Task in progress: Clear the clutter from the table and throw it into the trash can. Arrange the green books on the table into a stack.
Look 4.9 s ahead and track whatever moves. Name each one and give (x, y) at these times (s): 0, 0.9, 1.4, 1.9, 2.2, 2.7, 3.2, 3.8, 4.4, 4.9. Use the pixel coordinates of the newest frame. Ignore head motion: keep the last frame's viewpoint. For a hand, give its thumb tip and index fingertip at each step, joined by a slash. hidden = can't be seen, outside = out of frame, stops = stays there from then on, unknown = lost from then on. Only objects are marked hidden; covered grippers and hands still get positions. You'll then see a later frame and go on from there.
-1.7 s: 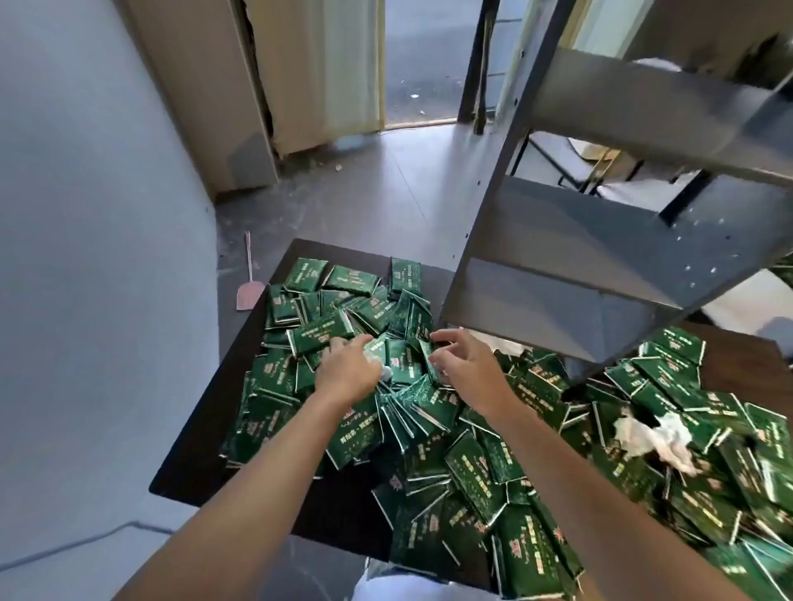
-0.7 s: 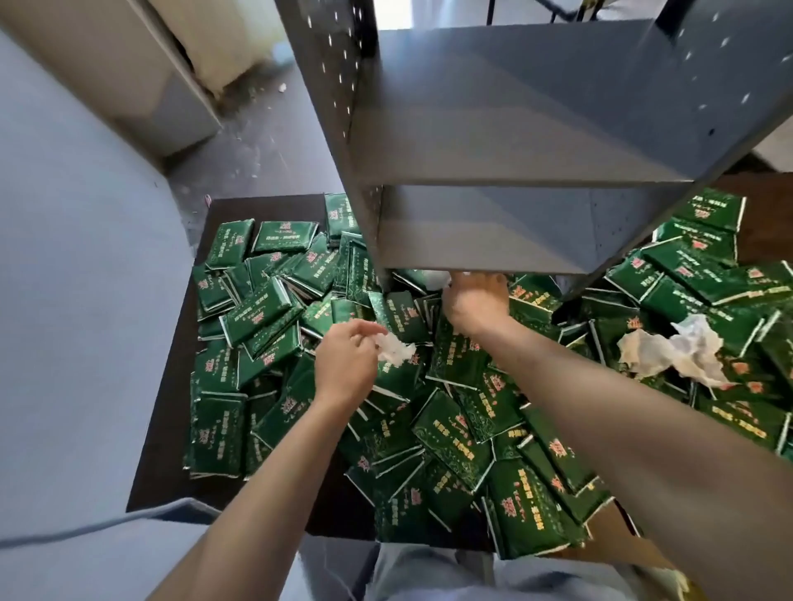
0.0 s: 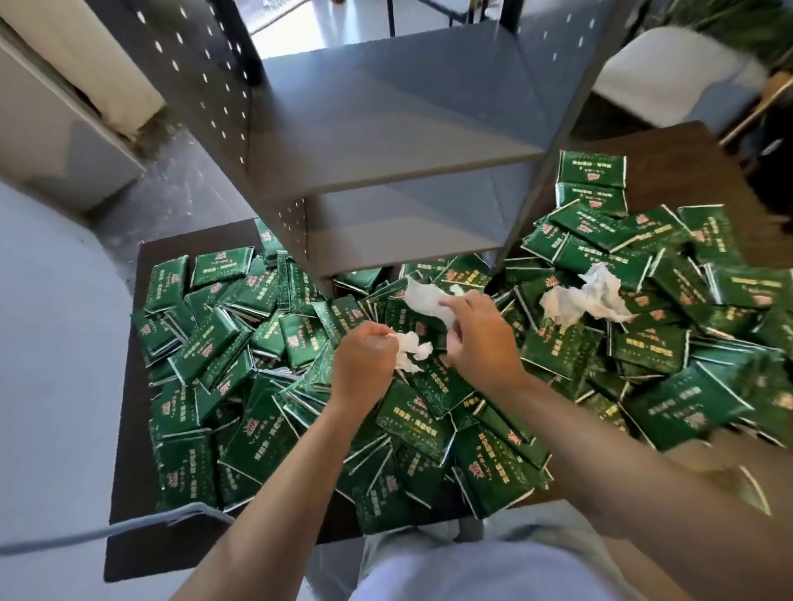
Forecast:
small crumpled white tissue: (411, 351) (571, 320) (771, 345) outside outside (773, 503) hidden hidden hidden hidden
white tissue piece: (429, 299) (612, 311) outside outside outside outside hidden hidden hidden hidden
large crumpled white tissue: (589, 299) (567, 311) (705, 330) outside (782, 517) (717, 497) (677, 483) (677, 483) hidden hidden
left hand: (390, 339)/(395, 335) (580, 315)/(571, 271) (766, 340)/(772, 333) outside outside outside outside (644, 331)/(672, 329) (437, 374)/(444, 359) (460, 466)/(455, 426)
right hand: (457, 332)/(444, 302) (630, 316)/(616, 287) outside outside outside outside outside (677, 350)/(678, 322) (493, 362)/(469, 347) (474, 425)/(466, 403)

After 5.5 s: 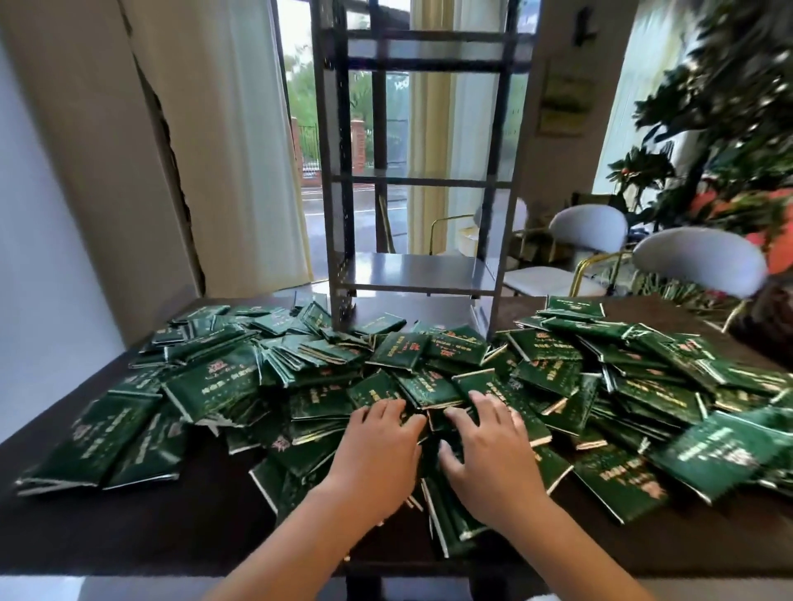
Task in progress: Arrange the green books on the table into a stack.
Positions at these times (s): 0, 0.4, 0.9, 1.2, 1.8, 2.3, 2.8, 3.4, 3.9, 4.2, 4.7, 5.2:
green booklet packet: (429, 389) (429, 389) (459, 381) (467, 379) (466, 385) (433, 385) (425, 387) hidden hidden hidden hidden hidden
green booklet packet: hidden hidden hidden hidden hidden (487, 391) (469, 353) (430, 392) (428, 399) (404, 374) hidden hidden
green booklet packet: hidden hidden hidden hidden hidden hidden hidden (503, 429) (503, 403) (444, 402) (430, 391) (426, 393)
green booklet packet: (477, 485) (477, 485) (477, 485) (477, 485) (477, 485) (477, 485) (477, 485) (477, 485) (477, 485) (477, 485) (488, 503) (515, 458)
left hand: (420, 437)/(425, 398) (394, 482)/(415, 451) (424, 378)/(448, 360) (461, 428)/(481, 413) (424, 433)/(426, 414) (423, 390)/(417, 364) (417, 393)/(410, 365) (417, 380)/(411, 364) (415, 381)/(411, 368) (432, 375)/(417, 368) (424, 384)/(412, 367) (422, 383)/(413, 370)
right hand: (441, 457)/(449, 429) (447, 476)/(457, 441) (461, 389)/(446, 396) (477, 392)/(471, 367) (472, 401)/(479, 351) (484, 386)/(486, 358) (473, 364)/(467, 339) (475, 432)/(475, 380) (511, 375)/(504, 358) (462, 381)/(463, 380) (428, 455)/(456, 389) (511, 414)/(499, 388)

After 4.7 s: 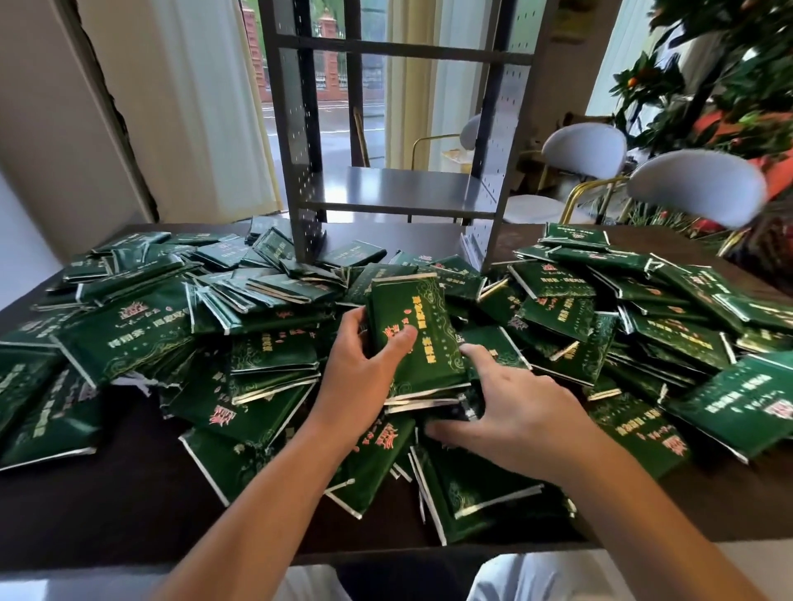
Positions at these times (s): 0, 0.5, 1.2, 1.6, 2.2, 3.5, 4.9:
green booklet packet: (419, 337) (414, 339) (408, 334) (384, 323) hidden hidden hidden
green booklet packet: (489, 471) (523, 416) (500, 332) (444, 341) (401, 338) (401, 355) hidden
green booklet packet: hidden hidden hidden hidden (465, 364) (442, 310) (413, 333)
green booklet packet: hidden (489, 482) (489, 482) (489, 482) (489, 482) (489, 482) (501, 438)
left hand: (412, 328)/(396, 307) (409, 327)/(397, 310) (405, 322)/(382, 308) (402, 305)/(380, 304) (403, 323)/(377, 304) (387, 318)/(392, 309) (402, 321)/(387, 298)
right hand: (417, 417)/(451, 334) (520, 364)/(506, 332) (510, 308)/(514, 278) (463, 318)/(469, 307) (451, 379)/(434, 316) (463, 324)/(450, 295) (465, 444)/(471, 400)

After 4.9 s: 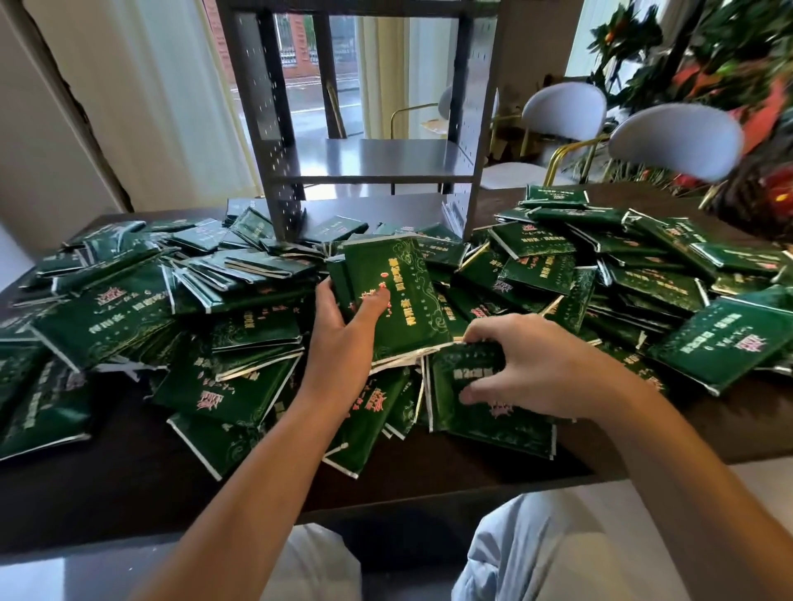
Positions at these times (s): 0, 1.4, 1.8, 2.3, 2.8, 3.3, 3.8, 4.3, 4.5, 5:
green booklet packet: (486, 390) (404, 290) (423, 304) (399, 294) (394, 291) (396, 291) (395, 283) (385, 282) hidden hidden
green booklet packet: hidden (476, 387) (476, 387) (483, 382) (472, 295) (463, 257) (445, 292) (440, 250) (413, 266) (415, 294)
left hand: (384, 288)/(368, 267) (406, 292)/(360, 253) (433, 334)/(397, 267) (408, 312)/(371, 268) (407, 309)/(368, 271) (409, 309)/(364, 269) (411, 314)/(377, 270) (407, 306)/(371, 264) (420, 295)/(387, 274) (410, 282)/(364, 258)
right hand: (452, 400)/(457, 359) (421, 313)/(473, 218) (446, 308)/(455, 224) (443, 390)/(449, 313) (482, 309)/(456, 291) (499, 291)/(482, 249) (486, 287)/(466, 273) (475, 281)/(453, 294) (417, 322)/(405, 337) (462, 287)/(432, 303)

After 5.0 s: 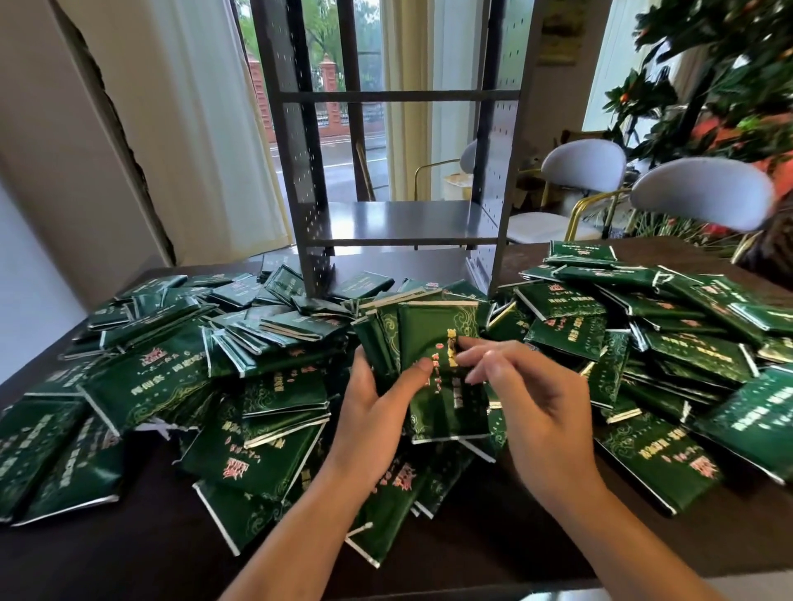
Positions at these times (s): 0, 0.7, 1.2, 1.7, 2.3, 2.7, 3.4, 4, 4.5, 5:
green booklet packet: (444, 369) (435, 363) (391, 344) (394, 344) (394, 342) (410, 354) (410, 347) hidden hidden hidden
green booklet packet: hidden hidden (464, 406) (459, 401) (463, 338) (462, 314) (474, 357) (473, 367) (457, 405) (453, 367)
left hand: (438, 352)/(391, 321) (443, 371)/(403, 314) (402, 351)/(349, 317) (403, 352)/(336, 317) (400, 347)/(340, 316) (416, 354)/(374, 323) (419, 346)/(369, 310) (454, 384)/(379, 305) (458, 386)/(369, 299) (458, 402)/(374, 302)
right hand: (491, 360)/(460, 375) (462, 352)/(461, 320) (432, 401)/(436, 371) (428, 415)/(442, 387) (474, 359)/(463, 328) (478, 353)/(487, 342) (514, 343)/(502, 334) (467, 360)/(496, 268) (474, 384)/(478, 297) (468, 388)/(461, 340)

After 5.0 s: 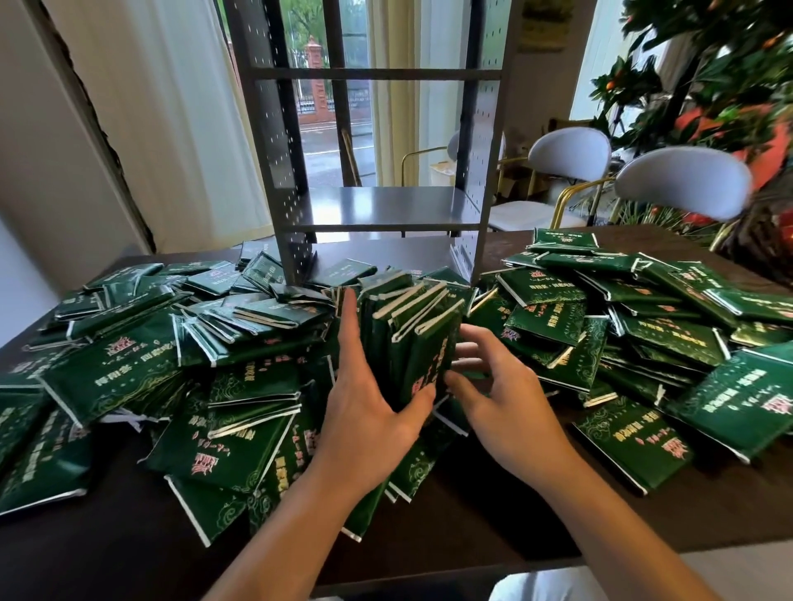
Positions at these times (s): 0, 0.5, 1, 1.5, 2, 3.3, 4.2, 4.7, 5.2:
green booklet packet: (431, 353) (374, 334) (368, 332) (386, 346) (341, 332) hidden hidden hidden hidden
green booklet packet: hidden (446, 384) (462, 370) (463, 339) (400, 322) (442, 383) (403, 357) (364, 337) hidden
green booklet packet: hidden hidden hidden hidden hidden (474, 452) (494, 354) (434, 348) (487, 378)
left hand: (436, 388)/(349, 287) (392, 358)/(297, 290) (393, 350)/(301, 292) (403, 359)/(315, 286) (374, 334)/(349, 293) (452, 425)/(388, 321) (425, 369)/(324, 293) (398, 351)/(310, 283) (477, 416)/(377, 286)
right hand: (447, 374)/(440, 326) (415, 401)/(428, 361) (462, 353)/(458, 355) (506, 318)/(498, 308) (406, 376)/(406, 345) (474, 430)/(445, 311) (506, 367)/(483, 338) (471, 416)/(426, 365) (489, 424)/(486, 302)

